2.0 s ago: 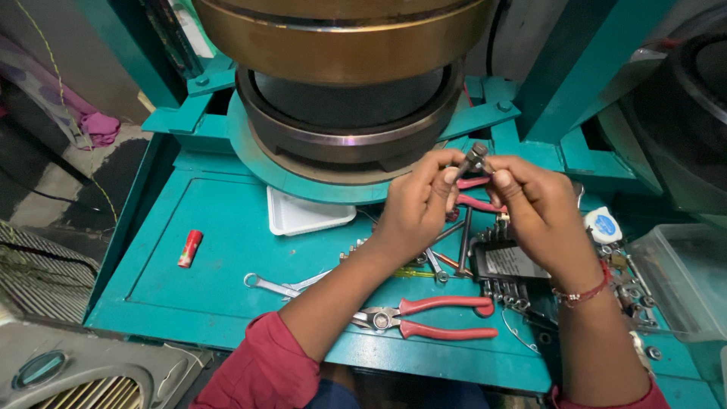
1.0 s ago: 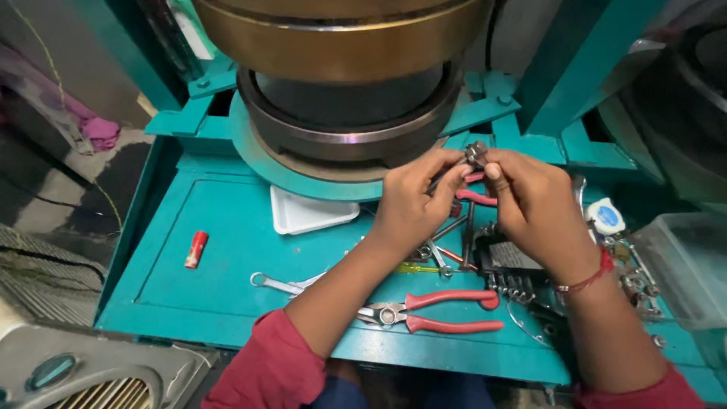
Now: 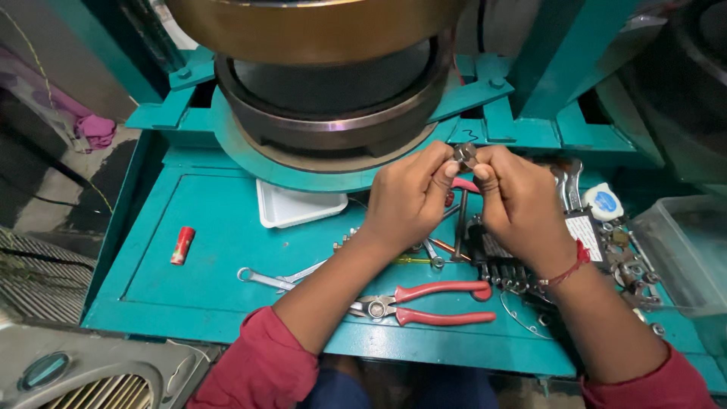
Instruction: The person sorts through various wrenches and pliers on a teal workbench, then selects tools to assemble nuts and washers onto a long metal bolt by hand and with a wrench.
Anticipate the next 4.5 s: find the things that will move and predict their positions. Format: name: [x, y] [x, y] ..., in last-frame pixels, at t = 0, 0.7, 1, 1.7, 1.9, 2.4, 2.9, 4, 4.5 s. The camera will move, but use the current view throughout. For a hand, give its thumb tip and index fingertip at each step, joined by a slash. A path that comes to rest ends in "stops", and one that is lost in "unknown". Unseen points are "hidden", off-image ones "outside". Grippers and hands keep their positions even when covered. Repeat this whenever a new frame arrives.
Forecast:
long metal bolt with nut: [460, 157] [483, 199] [469, 201] [470, 171] [461, 165] [451, 160] [459, 166] [473, 179] [473, 181]
open-end steel wrench: hidden [520, 210] [515, 205] [486, 180] [478, 174] [472, 220] [476, 174] [532, 182] [531, 186]
left hand: [455, 164]/[448, 167] [474, 201]/[481, 219] [480, 219]/[486, 220] [453, 186]/[453, 178] [443, 177]/[439, 172] [447, 165]/[428, 164] [450, 174]/[443, 162] [463, 182]/[458, 209] [464, 186]/[460, 209]
right hand: [474, 164]/[475, 163] [481, 207]/[497, 190] [479, 204]/[492, 184] [469, 182]/[479, 185] [469, 180]/[476, 204] [483, 202]/[453, 192] [470, 185]/[456, 181] [484, 187]/[481, 182] [479, 189]/[476, 185]

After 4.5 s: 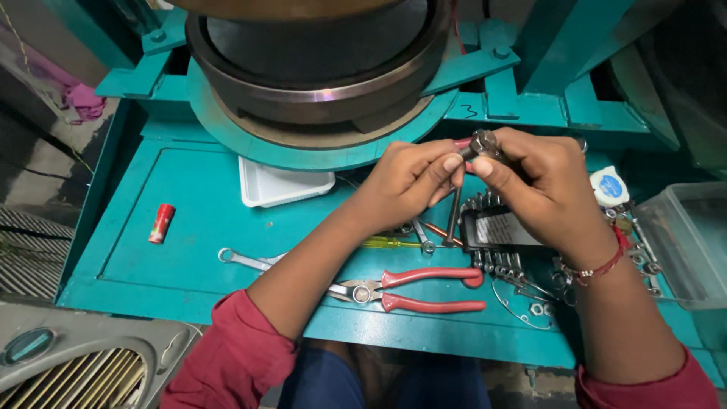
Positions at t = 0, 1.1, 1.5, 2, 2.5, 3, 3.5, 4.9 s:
long metal bolt with nut: [469, 152] [472, 154] [470, 154] [471, 160] [464, 156] [473, 163] [468, 158] [514, 141]
long double ring spanner: [282, 272] [282, 272] [282, 272] [282, 272] [282, 272] [282, 272] [282, 272] [334, 271]
left hand: [459, 157]/[455, 183] [463, 158]/[454, 184] [459, 156]/[450, 190] [461, 160]/[453, 189] [460, 169]/[461, 164] [458, 178]/[469, 153] [471, 189]/[473, 141] [396, 272]/[401, 258]
right hand: [475, 160]/[473, 156] [477, 166]/[457, 133] [474, 171]/[457, 126] [475, 177]/[456, 134] [480, 169]/[458, 148] [472, 169]/[461, 159] [484, 132]/[481, 144] [484, 136]/[492, 139]

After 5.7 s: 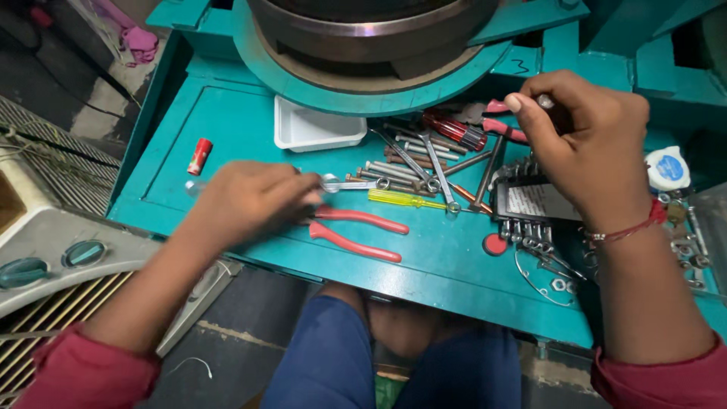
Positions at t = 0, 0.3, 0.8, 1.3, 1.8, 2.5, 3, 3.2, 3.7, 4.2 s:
long metal bolt with nut: [545, 102] [545, 100] [528, 112] [501, 132] [460, 159] [487, 112] [456, 161] [467, 180] [481, 211] [485, 213]
open-end steel wrench: hidden hidden hidden hidden hidden [527, 174] [486, 217] [478, 223] [466, 238] [460, 244]
long double ring spanner: [256, 193] [405, 251] [403, 239] [401, 240] [408, 234] [363, 222] stops
red-handled combination pliers: [324, 223] [279, 210] stops
left hand: [318, 213]/[320, 186] [443, 279]/[462, 253] [449, 262]/[435, 253] [478, 212]/[452, 204] [442, 249]/[439, 237] [450, 160]/[454, 149] [460, 163]/[454, 89] [464, 191]/[475, 134] [460, 221]/[482, 197] [460, 225]/[482, 199]
right hand: [514, 96]/[529, 96] [511, 94]/[526, 94] [493, 108]/[505, 103] [513, 116]/[501, 120] [496, 218]/[480, 208] [504, 126]/[504, 103] [472, 233]/[467, 187] [477, 229]/[474, 193] [470, 241]/[474, 235] [477, 241]/[473, 231]

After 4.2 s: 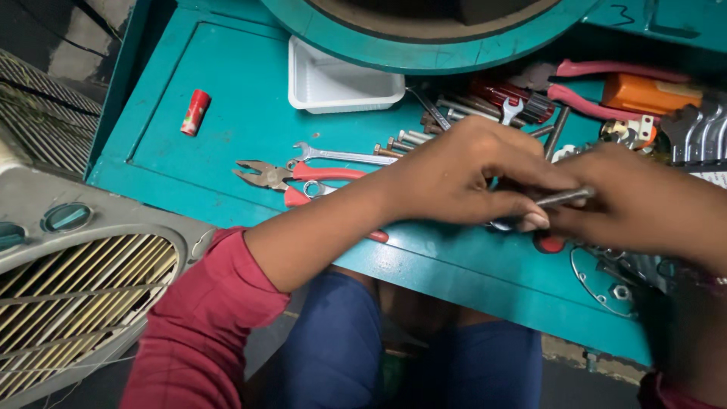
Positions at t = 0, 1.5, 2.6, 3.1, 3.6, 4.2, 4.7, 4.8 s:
long metal bolt with nut: [557, 199] [545, 200] [540, 190] [543, 202] [546, 188] [547, 195] stops
open-end steel wrench: [509, 226] [536, 243] [511, 257] [511, 278] [504, 287] [510, 287] stops
left hand: [534, 216]/[574, 189] [534, 217]/[558, 188] [529, 208]/[552, 185] [522, 209]/[551, 187] [539, 212]/[557, 177] [526, 209]/[557, 183] stops
right hand: [532, 226]/[525, 212] [527, 251]/[527, 219] [495, 239]/[509, 206] [498, 232]/[493, 246] [498, 242]/[511, 202] [507, 242]/[503, 206] [510, 242]/[505, 216] [510, 241]/[507, 211]

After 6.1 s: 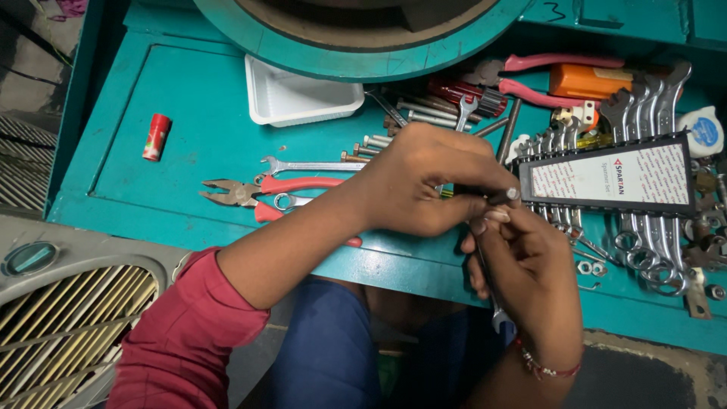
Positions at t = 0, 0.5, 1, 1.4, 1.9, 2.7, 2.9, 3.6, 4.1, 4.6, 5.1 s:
long metal bolt with nut: [503, 198] [503, 199] [516, 229] [591, 235] [634, 231] [661, 252] [665, 312] [627, 291] [636, 298] [660, 218] outside
open-end steel wrench: [486, 273] [486, 275] [495, 271] [516, 268] [568, 285] [555, 278] [556, 277] hidden hidden [571, 217] [610, 181]
long double ring spanner: [375, 208] [375, 208] [375, 208] [366, 205] [374, 223] [458, 200] [468, 192] [521, 226] [533, 235] [541, 175] [559, 150]
left hand: [479, 203]/[510, 188] [479, 205]/[509, 191] [490, 209]/[503, 168] [411, 226]/[392, 188] [402, 239]/[400, 216] [485, 210]/[542, 174] [520, 195]/[574, 140] [539, 247]/[568, 233] [538, 256]/[560, 233] [582, 187]/[623, 133] [594, 169]/[624, 113]
right hand: [480, 223]/[473, 229] [481, 222]/[473, 230] [488, 218]/[481, 197] [518, 215]/[515, 190] [595, 239]/[581, 214] [594, 237]/[579, 216] [596, 260]/[598, 242] [578, 262]/[592, 262] [607, 293]/[604, 253] [630, 203]/[634, 190] [653, 183]/[663, 162]

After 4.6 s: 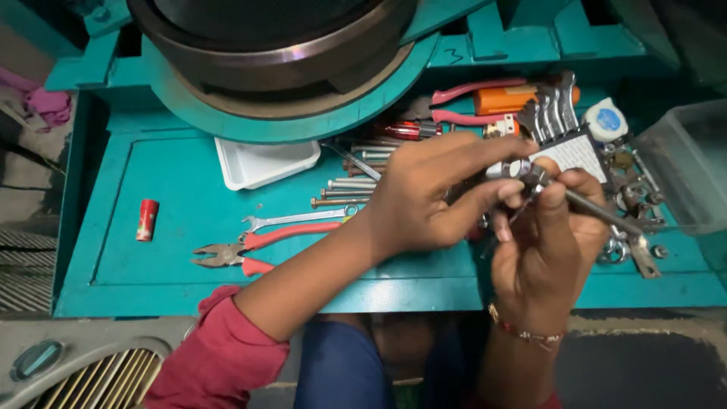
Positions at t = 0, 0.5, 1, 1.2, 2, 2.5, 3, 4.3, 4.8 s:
long metal bolt with nut: [583, 202] [616, 182] [604, 202] [594, 197] [587, 201] [568, 199] [512, 126] [532, 140] [540, 141]
open-end steel wrench: [513, 216] [526, 181] [515, 206] [512, 220] [506, 236] [490, 224] [471, 198] [537, 206] [566, 220]
long double ring spanner: [454, 191] [451, 174] [452, 182] [444, 190] [435, 191] [420, 191] [376, 175] [420, 169] [455, 177]
left hand: [505, 191]/[519, 142] [501, 176]/[509, 129] [509, 205]/[516, 154] [505, 219]/[504, 170] [479, 217]/[492, 201] [448, 179]/[471, 186] [402, 118]/[434, 127] [442, 155]/[451, 143] [480, 188]/[478, 177]
right hand: [554, 194]/[559, 183] [556, 177]/[562, 158] [546, 195]/[557, 179] [542, 206]/[549, 190] [536, 225]/[539, 201] [515, 204]/[517, 192] [476, 192]/[484, 117] [529, 215]/[533, 175] [559, 230]/[570, 194]

